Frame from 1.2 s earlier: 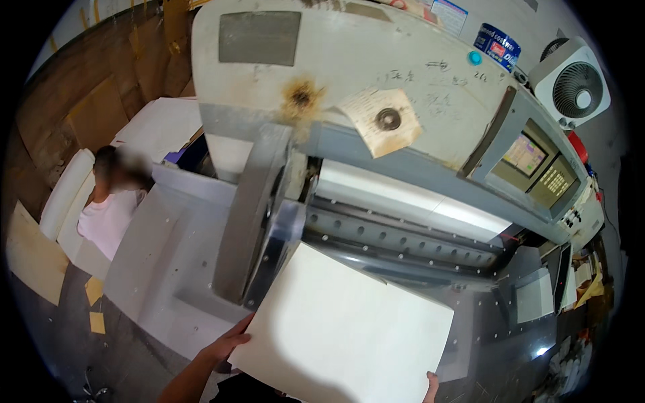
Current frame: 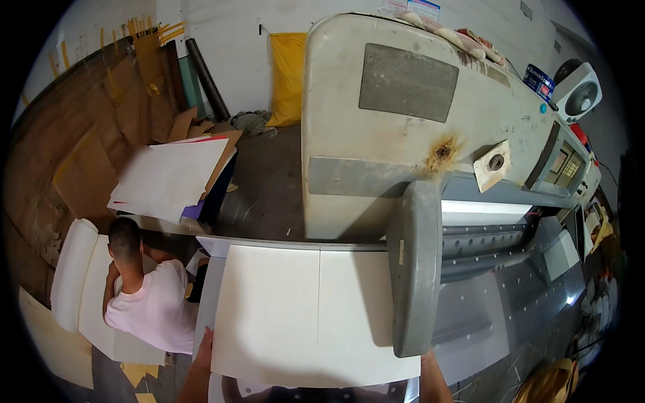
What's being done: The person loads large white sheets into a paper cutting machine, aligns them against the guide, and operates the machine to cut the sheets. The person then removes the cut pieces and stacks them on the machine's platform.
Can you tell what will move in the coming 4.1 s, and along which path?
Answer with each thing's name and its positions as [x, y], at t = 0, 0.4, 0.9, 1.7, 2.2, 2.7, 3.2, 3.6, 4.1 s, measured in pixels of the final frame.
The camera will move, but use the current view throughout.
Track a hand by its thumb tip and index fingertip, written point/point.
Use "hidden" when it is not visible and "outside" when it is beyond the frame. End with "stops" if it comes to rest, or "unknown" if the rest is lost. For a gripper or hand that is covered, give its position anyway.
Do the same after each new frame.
stack of large white sheets: [319, 314] [319, 318] [314, 322] [292, 357] [293, 339] [284, 337] stops
left hand: [206, 327]/[229, 329] [211, 323]/[231, 325] [222, 325]/[233, 324] [176, 317]/[191, 318] [170, 357]/[188, 359] [206, 366]/[227, 363] [207, 369]/[227, 366] [208, 387]/[211, 378] [229, 399]/[220, 390]
right hand: [418, 320]/[399, 319] [418, 317]/[398, 317] [420, 323]/[399, 322] outside outside [370, 391]/[354, 382] [363, 391]/[349, 381] [364, 401]/[359, 388] outside

